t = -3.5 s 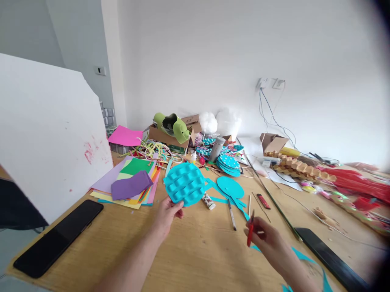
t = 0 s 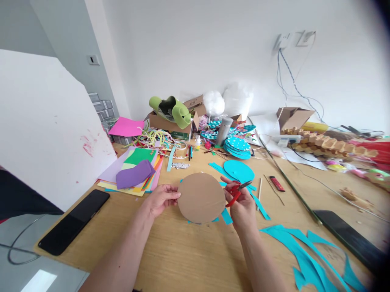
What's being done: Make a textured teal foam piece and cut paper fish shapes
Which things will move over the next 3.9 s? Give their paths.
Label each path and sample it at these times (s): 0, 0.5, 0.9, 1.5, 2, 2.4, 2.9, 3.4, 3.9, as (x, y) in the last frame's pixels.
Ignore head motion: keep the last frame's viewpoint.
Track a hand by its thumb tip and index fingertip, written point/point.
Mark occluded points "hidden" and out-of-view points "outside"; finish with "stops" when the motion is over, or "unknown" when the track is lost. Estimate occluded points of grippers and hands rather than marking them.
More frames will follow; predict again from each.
round cardboard disc with textured teal face: (201, 198) (182, 168) (190, 177) (192, 179) (192, 178) (192, 177) (192, 175) (195, 177) (195, 178)
red-handled scissors: (236, 194) (209, 207) (209, 205) (208, 205) (210, 206) (212, 204) (214, 202) (216, 201) (218, 200)
left hand: (182, 195)/(180, 190) (182, 188)/(178, 186) (191, 197)/(189, 193) (194, 200)/(192, 195) (194, 200)/(191, 196) (193, 197)/(190, 194) (188, 192)/(183, 188) stops
right hand: (224, 189)/(228, 188) (208, 193)/(201, 199) (205, 194)/(199, 201) (204, 194)/(201, 205) (207, 194)/(202, 205) (209, 192)/(205, 205) unknown

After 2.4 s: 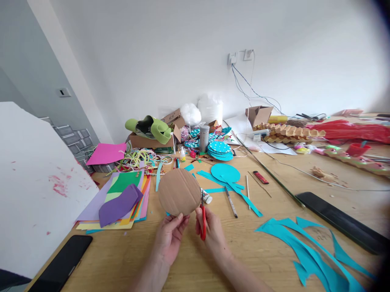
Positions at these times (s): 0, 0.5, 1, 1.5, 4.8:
red-handled scissors: (203, 217) (205, 215) (206, 213) (208, 212) (211, 211)
left hand: (184, 215)/(180, 212) (177, 211)/(173, 207) stops

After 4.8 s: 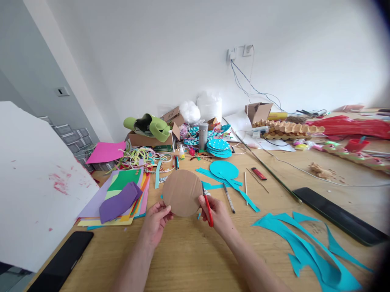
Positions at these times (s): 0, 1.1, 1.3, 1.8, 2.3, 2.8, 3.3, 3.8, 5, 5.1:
round cardboard disc with textured teal face: hidden (182, 194) (180, 193) (183, 195) (182, 197) (177, 211) (175, 210) (175, 211) (173, 220) (172, 221)
red-handled scissors: (208, 207) (207, 207) (207, 208) (208, 207) (212, 204) (210, 208) (204, 216) (204, 217) (204, 223) (205, 222)
right hand: (199, 195)/(203, 209) (197, 198)/(204, 211) (198, 195)/(203, 211) (199, 195)/(205, 210) (202, 194)/(206, 205) (197, 199)/(205, 209) (191, 210)/(204, 219) (191, 210)/(204, 220) (190, 219)/(206, 223) (190, 220)/(207, 223)

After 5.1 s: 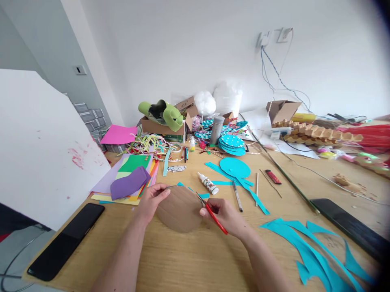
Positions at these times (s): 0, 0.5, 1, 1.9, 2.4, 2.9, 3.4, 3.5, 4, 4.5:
round cardboard disc with textured teal face: (180, 209) (183, 211) (184, 214) (184, 215) (185, 220) (185, 223) stops
red-handled scissors: (213, 216) (215, 222) (216, 223) (217, 222) (220, 225) (222, 227) (222, 226) (222, 226) (222, 227) (224, 228)
left hand: (171, 191)/(171, 190) (172, 195)/(174, 194) (175, 195)/(176, 196) (176, 196)/(177, 197) (178, 201)/(181, 203) (179, 204)/(182, 205) stops
right hand: (198, 211)/(215, 217) (200, 218)/(218, 221) (199, 219)/(217, 223) (198, 217)/(217, 222) (202, 226)/(222, 226) (204, 228)/(225, 226) (204, 226)/(226, 225) (204, 226)/(226, 225) (204, 225)/(228, 225) (205, 227)/(225, 228)

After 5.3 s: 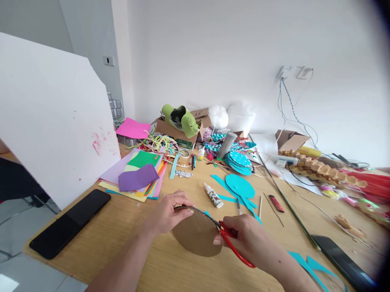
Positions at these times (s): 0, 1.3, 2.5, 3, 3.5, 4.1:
round cardboard disc with textured teal face: (198, 233) (199, 237) (181, 190) stops
red-handled scissors: (231, 241) (232, 245) (244, 285) (241, 282) stops
left hand: (193, 211)/(196, 212) (196, 214)/(198, 216) (167, 181)/(165, 178) stops
right hand: (212, 234)/(236, 240) (211, 237)/(233, 244) (241, 287)/(240, 273) (231, 261)/(224, 257) (224, 249)/(220, 256) (237, 248)/(230, 253)

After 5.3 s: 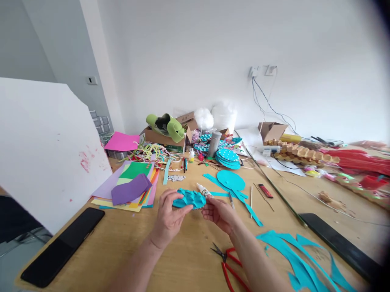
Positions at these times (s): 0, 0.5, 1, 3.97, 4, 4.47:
round cardboard disc with textured teal face: (188, 200) (194, 191) (189, 205) (194, 215) (194, 215) (196, 211)
left hand: (183, 206)/(194, 207) (184, 208)/(181, 190) unknown

